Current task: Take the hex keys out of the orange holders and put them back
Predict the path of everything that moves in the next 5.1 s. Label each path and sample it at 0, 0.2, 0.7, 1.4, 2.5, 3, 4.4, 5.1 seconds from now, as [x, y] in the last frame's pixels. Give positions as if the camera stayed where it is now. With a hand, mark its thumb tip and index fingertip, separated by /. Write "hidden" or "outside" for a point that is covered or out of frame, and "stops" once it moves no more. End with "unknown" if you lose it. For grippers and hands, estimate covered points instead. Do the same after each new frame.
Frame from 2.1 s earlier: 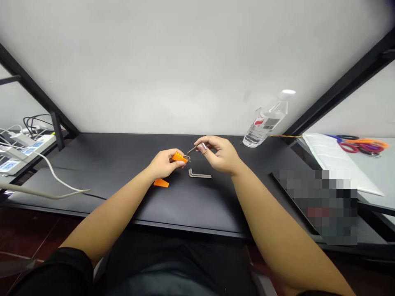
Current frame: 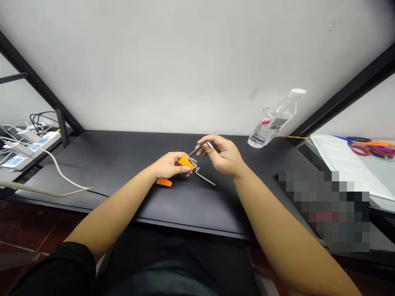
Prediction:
orange hex key holder: [186, 163] [187, 163] [187, 164] [185, 163] [182, 157] [186, 166] [188, 161] [191, 171]
large silver hex key: [197, 150] [195, 152] [196, 151] [189, 156] [187, 152] hidden hidden hidden
largest silver hex key: [205, 178] [205, 178] [205, 178] [205, 178] [203, 156] [198, 150] [191, 153] [189, 162]
left hand: [193, 169]/[192, 166] [194, 170]/[193, 166] [192, 172]/[193, 167] [192, 169]/[190, 166] [188, 163]/[187, 160] [193, 173]/[194, 168] [197, 164]/[195, 165] [190, 162]/[186, 170]
right hand: [203, 144]/[199, 145] [198, 149]/[193, 150] [201, 146]/[197, 147] [199, 164]/[183, 147] [204, 160]/[204, 161] [199, 146]/[196, 145] [189, 153]/[198, 165] [194, 164]/[202, 172]

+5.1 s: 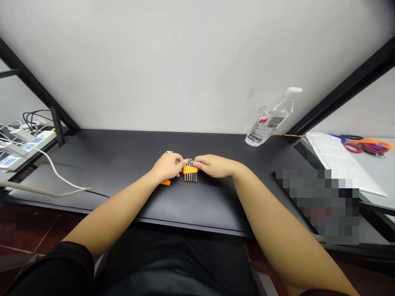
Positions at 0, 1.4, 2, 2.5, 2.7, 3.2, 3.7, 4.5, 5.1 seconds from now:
orange hex key holder: [190, 169] [200, 170] [203, 170] [213, 164] stops
orange hex key holder: [166, 183] [166, 183] [162, 182] [148, 154] [148, 155] [157, 147] [170, 154] [173, 158] [175, 157]
tiny silver hex key: hidden hidden hidden hidden hidden hidden hidden [183, 178] [186, 154]
left hand: [188, 160]/[184, 168] [171, 158]/[165, 160] [164, 186]/[161, 178] [152, 156]/[150, 155] [151, 158]/[150, 156] [163, 151]/[160, 150] [173, 158]/[170, 156] [177, 161]/[176, 160] [180, 161]/[179, 158]
right hand: [193, 162]/[200, 170] [197, 172]/[194, 164] [205, 171]/[202, 164] [153, 162]/[173, 168] [158, 159]/[174, 163] [186, 175]/[184, 170] [187, 187]/[182, 179] [189, 180]/[190, 181] [188, 153]/[189, 154]

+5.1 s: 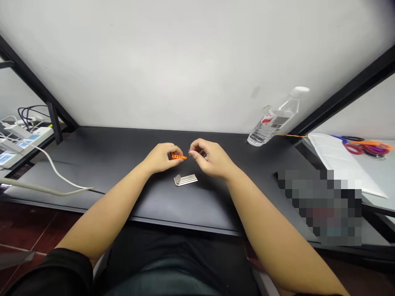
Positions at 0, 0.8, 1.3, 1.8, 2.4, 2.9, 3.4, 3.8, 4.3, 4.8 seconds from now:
orange hex key holder: [178, 157] [177, 152] [177, 152] [177, 154] [176, 150] stops
thin silver hex key: hidden hidden hidden hidden hidden [186, 177] [187, 169] [190, 147] [188, 147] [187, 149]
left hand: [182, 160]/[181, 158] [180, 154]/[180, 152] [180, 155]/[180, 152] [181, 156]/[181, 154] [183, 154]/[181, 152] stops
right hand: [192, 153]/[192, 154] [191, 148]/[194, 150] [192, 146]/[196, 148] [188, 152]/[192, 155] [188, 156]/[187, 155] [187, 186]/[191, 180] [190, 172]/[192, 173] [192, 147]/[192, 145] [190, 147]/[190, 146] [192, 148]/[190, 150]

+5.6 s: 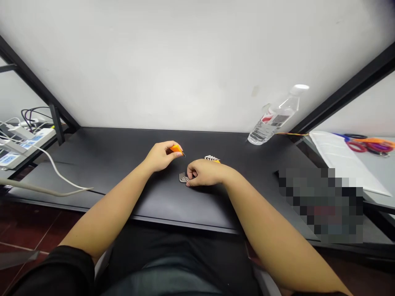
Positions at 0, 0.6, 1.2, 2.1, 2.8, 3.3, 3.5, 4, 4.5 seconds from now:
small silver hex key: [186, 175] [190, 148] [189, 148] [190, 152] [186, 153] [187, 157] [185, 156] hidden hidden
slim silver hex key: hidden [194, 174] [194, 174] [194, 174] [194, 174] [194, 174] [194, 174] [189, 177] [192, 148]
right hand: [188, 185]/[194, 181] [195, 145]/[198, 146] [194, 143]/[196, 144] [192, 147]/[195, 151] [189, 154]/[186, 154] [188, 158]/[188, 161] [187, 157]/[187, 160] [189, 185]/[194, 181] [196, 144]/[194, 142]

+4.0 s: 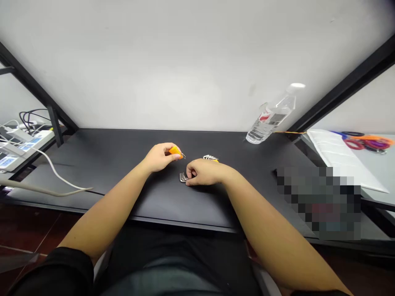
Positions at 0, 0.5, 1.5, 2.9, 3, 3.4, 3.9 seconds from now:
slim silver hex key: [186, 177] [188, 148] [180, 144] hidden hidden hidden hidden
medium silver hex key: [191, 175] [191, 175] [185, 175] [191, 142] [189, 144] [186, 146] [184, 149]
right hand: [187, 184]/[192, 181] [193, 144]/[191, 142] [187, 177]/[187, 168] [197, 140]/[196, 136] [193, 142]/[192, 139] [191, 145]/[188, 142] [183, 157]/[186, 159]

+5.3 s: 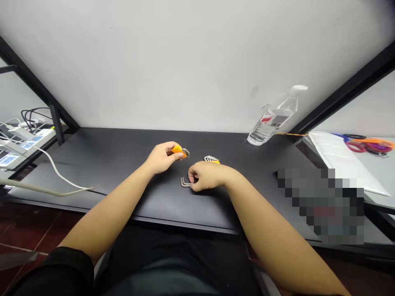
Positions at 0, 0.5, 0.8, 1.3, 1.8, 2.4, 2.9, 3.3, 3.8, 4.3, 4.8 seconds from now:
orange hex key holder: [178, 150] [180, 152] [181, 153] [180, 155] [179, 156] [179, 154] [177, 154] [181, 157] [182, 162] [181, 158] [181, 167]
large silver hex key: [187, 183] [195, 149] [190, 148] [189, 154] [190, 151] [187, 154] hidden hidden hidden hidden hidden
largest silver hex key: [186, 186] [186, 186] [186, 186] [186, 186] [186, 186] [186, 186] [186, 182] [198, 150] [193, 154] [187, 151] [182, 156]
left hand: [184, 155]/[182, 153] [187, 157]/[185, 156] [188, 158]/[186, 157] [186, 160]/[184, 159] [185, 161]/[184, 161] [184, 159]/[183, 159] [182, 157]/[181, 157] [188, 160]/[185, 161] [189, 164]/[186, 165] [187, 160]/[185, 160] [185, 164]/[184, 164]
right hand: [194, 188]/[195, 185] [199, 149]/[196, 146] [198, 148]/[193, 146] [194, 154]/[187, 154] [197, 151]/[198, 157] [187, 175]/[192, 171] [189, 185]/[189, 183] [200, 148]/[194, 145] [196, 157]/[185, 151] [189, 154]/[189, 162] [186, 160]/[190, 166]

